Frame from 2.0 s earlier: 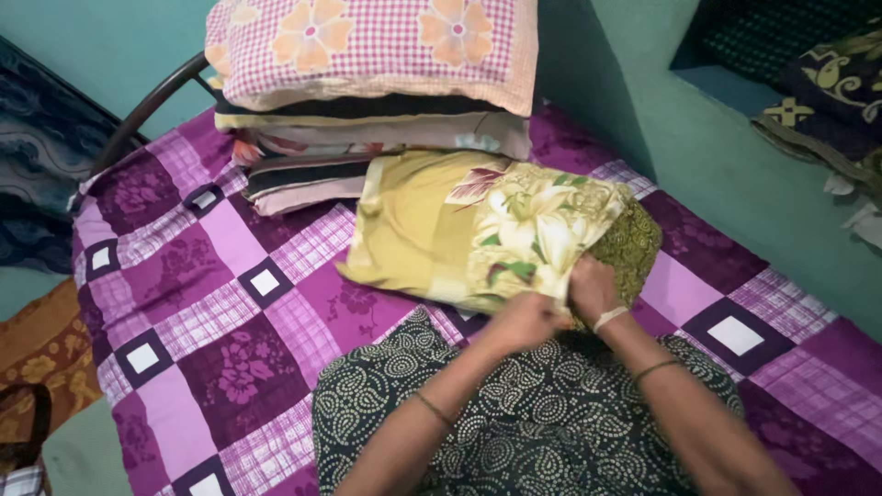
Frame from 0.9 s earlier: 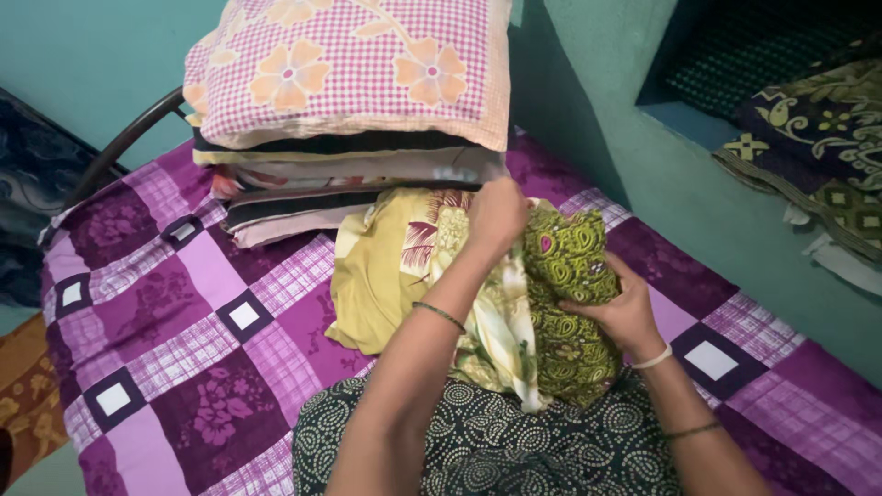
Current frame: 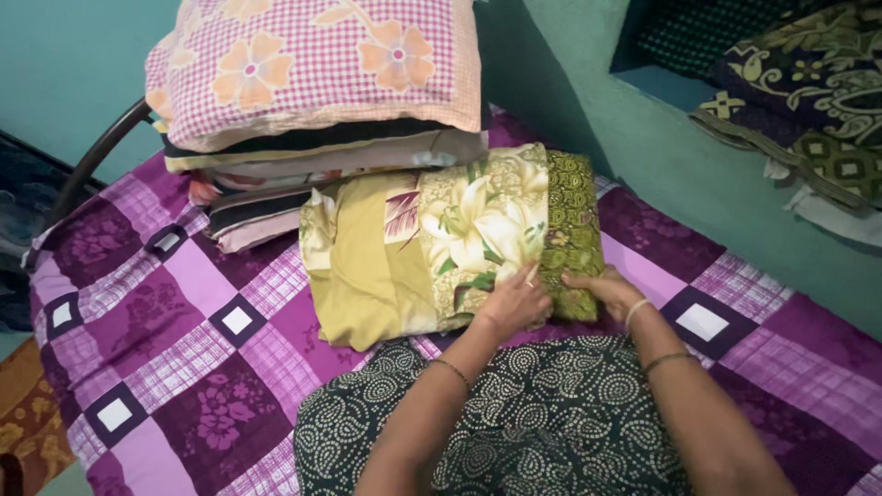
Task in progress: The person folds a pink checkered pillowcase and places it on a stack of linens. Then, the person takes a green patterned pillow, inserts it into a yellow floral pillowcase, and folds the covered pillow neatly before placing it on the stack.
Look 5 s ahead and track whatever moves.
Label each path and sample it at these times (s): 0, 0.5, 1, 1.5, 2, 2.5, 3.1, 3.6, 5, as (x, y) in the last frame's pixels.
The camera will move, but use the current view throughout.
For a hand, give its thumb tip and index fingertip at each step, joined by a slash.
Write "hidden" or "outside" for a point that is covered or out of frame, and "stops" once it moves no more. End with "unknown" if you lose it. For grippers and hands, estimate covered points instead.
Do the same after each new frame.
yellow floral pillowcase: (425, 251) (442, 265) (452, 260) (609, 228) (581, 247) (576, 248) (566, 253) (548, 254) (570, 207)
green patterned pillow: (571, 234) (578, 215) (600, 241) (455, 96) (435, 308) (422, 283) (454, 372) hidden (448, 139)
left hand: (537, 309)/(543, 296) (603, 311)/(597, 312) (583, 302)/(586, 298) (557, 278)/(545, 266) (459, 303)/(448, 299) (461, 235)/(460, 248) (413, 276)/(417, 300) (382, 282)/(381, 295) (351, 238)/(364, 250)
right hand: (561, 277)/(584, 268) (570, 257)/(566, 259) (598, 226)/(571, 216) (491, 8)/outside (463, 310)/(459, 269) (466, 289)/(469, 285) (441, 349)/(445, 314) (404, 372)/(397, 363) (534, 129)/(511, 107)

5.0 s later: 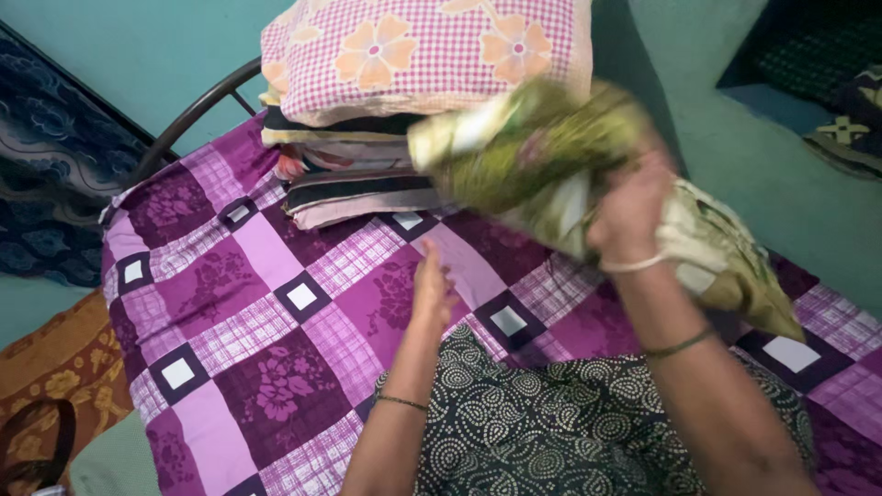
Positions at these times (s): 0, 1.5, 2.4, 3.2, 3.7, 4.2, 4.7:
yellow floral pillowcase: (675, 234) (556, 283) (590, 274) (610, 232) (713, 195) (731, 135) (668, 197)
green patterned pillow: (544, 152) (645, 210) (697, 206) (712, 129) (516, 29) outside (520, 123)
left hand: (427, 240)/(431, 253) (551, 186)/(549, 185) (656, 180)/(651, 190) outside (454, 66)/(458, 64) outside (579, 217)/(531, 167)
right hand: (647, 151)/(623, 126) (634, 262)/(630, 252) (705, 276)/(706, 265) (717, 267)/(720, 268) outside outside outside

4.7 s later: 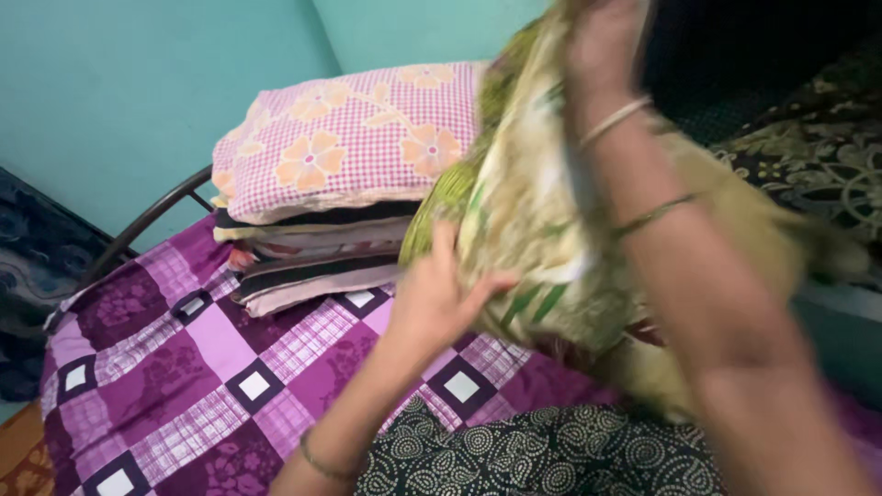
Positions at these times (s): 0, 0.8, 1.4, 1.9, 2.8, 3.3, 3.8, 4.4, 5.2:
yellow floral pillowcase: (572, 255) (561, 317) (563, 305) (561, 323) (475, 331) (478, 328) (478, 330) (480, 331) (473, 334)
green patterned pillow: (448, 200) (439, 388) (431, 359) (422, 298) (379, 377) (353, 423) (351, 428) hidden hidden
left hand: (494, 279)/(453, 239) (459, 326)/(456, 324) (588, 327)/(583, 304) (467, 314)/(443, 309) (443, 387)/(418, 329) (462, 379)/(429, 312) (460, 381)/(418, 307) (459, 349)/(424, 332) (455, 333)/(452, 338)
right hand: (562, 42)/(565, 30) (604, 303)/(623, 286) (698, 325)/(698, 313) (577, 350)/(586, 324) (485, 390)/(485, 315) (487, 376)/(492, 302) (490, 381)/(489, 305) (541, 352)/(544, 347) (573, 332)/(580, 317)

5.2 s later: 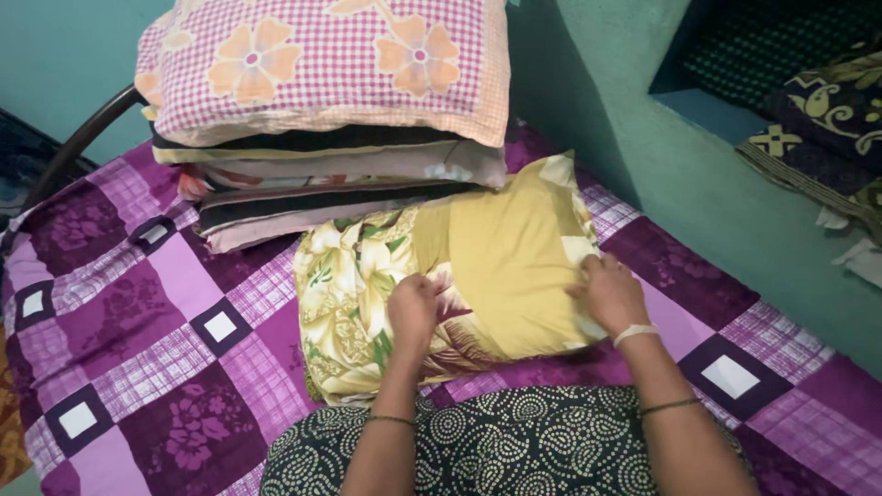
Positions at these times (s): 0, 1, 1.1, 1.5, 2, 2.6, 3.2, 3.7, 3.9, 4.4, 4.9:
yellow floral pillowcase: (455, 282) (456, 282) (454, 286) (449, 289) (455, 292) (462, 306) (450, 290) (467, 276) (466, 277) (470, 277) (496, 289)
left hand: (433, 280)/(430, 285) (546, 325)/(548, 310) (543, 322)/(538, 315) (517, 259)/(509, 238) (466, 245)/(466, 249) (496, 187)/(493, 188) (531, 389)/(563, 313) (546, 332)/(558, 314) (545, 355)/(546, 349) (544, 277)/(536, 272) (524, 199)/(515, 200)
right hand: (568, 286)/(579, 270) (592, 270)/(600, 267) (606, 261)/(611, 260) (581, 257)/(586, 243) (566, 250)/(558, 245) (547, 259)/(536, 245) (568, 284)/(592, 248) (627, 266)/(632, 260) (623, 273)/(627, 265) (630, 339)/(630, 334) (550, 280)/(550, 274)

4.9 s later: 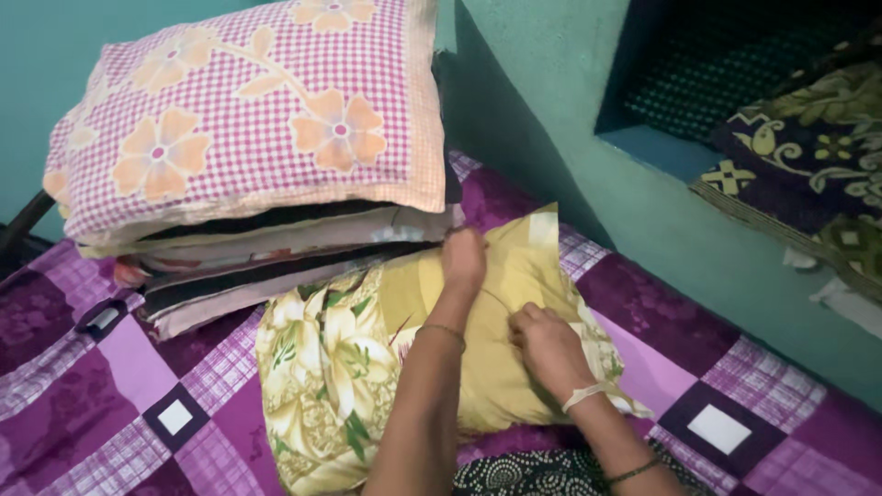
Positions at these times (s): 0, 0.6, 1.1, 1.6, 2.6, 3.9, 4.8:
yellow floral pillowcase: (462, 347) (429, 340) (444, 332) (433, 337) (475, 319) (390, 352) (390, 344)
left hand: (486, 244)/(477, 244) (381, 289)/(374, 288) (318, 361)/(301, 364) (420, 452)/(417, 437) (389, 403)/(365, 342) (147, 316)/(151, 305) (215, 349)/(208, 347)
right hand: (513, 340)/(513, 332) (508, 330)/(510, 312) (466, 409)/(459, 394) (451, 432)/(445, 432) (484, 269)/(462, 242) (377, 264)/(381, 263) (374, 321)/(368, 309)

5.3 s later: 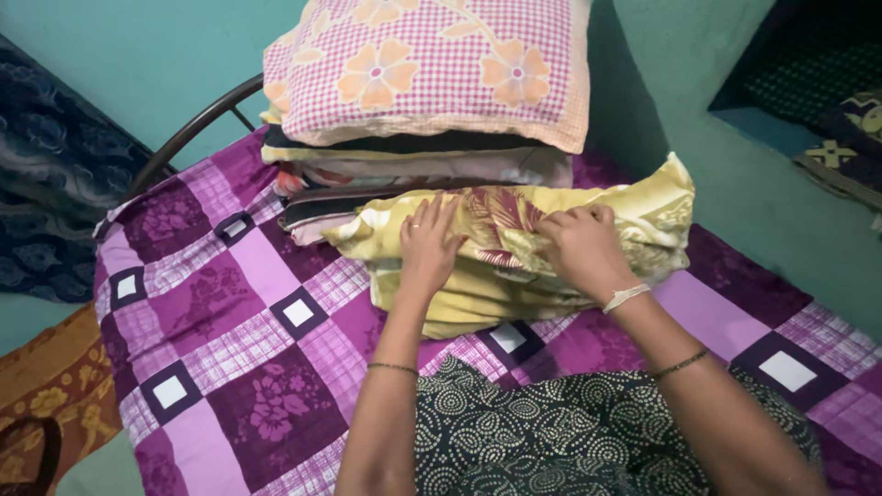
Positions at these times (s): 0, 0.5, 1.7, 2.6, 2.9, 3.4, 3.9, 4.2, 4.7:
yellow floral pillowcase: (513, 255) (517, 267) (562, 266) (569, 278) (561, 272) (555, 282) (591, 259) (563, 289) (570, 277)
left hand: (463, 237)/(453, 203) (354, 264)/(344, 257) (442, 252)/(425, 247) (405, 205)/(404, 213) (428, 245)/(414, 242) (424, 255)/(427, 254) (469, 188)/(453, 170) (520, 191)/(503, 161) (481, 214)/(495, 211)
right hand: (541, 254)/(540, 228) (553, 287)/(568, 223) (598, 278)/(595, 259) (519, 261)/(516, 230) (526, 255)/(522, 226) (541, 215)/(547, 207) (578, 176)/(593, 158) (528, 220)/(516, 200) (543, 186)/(538, 163)

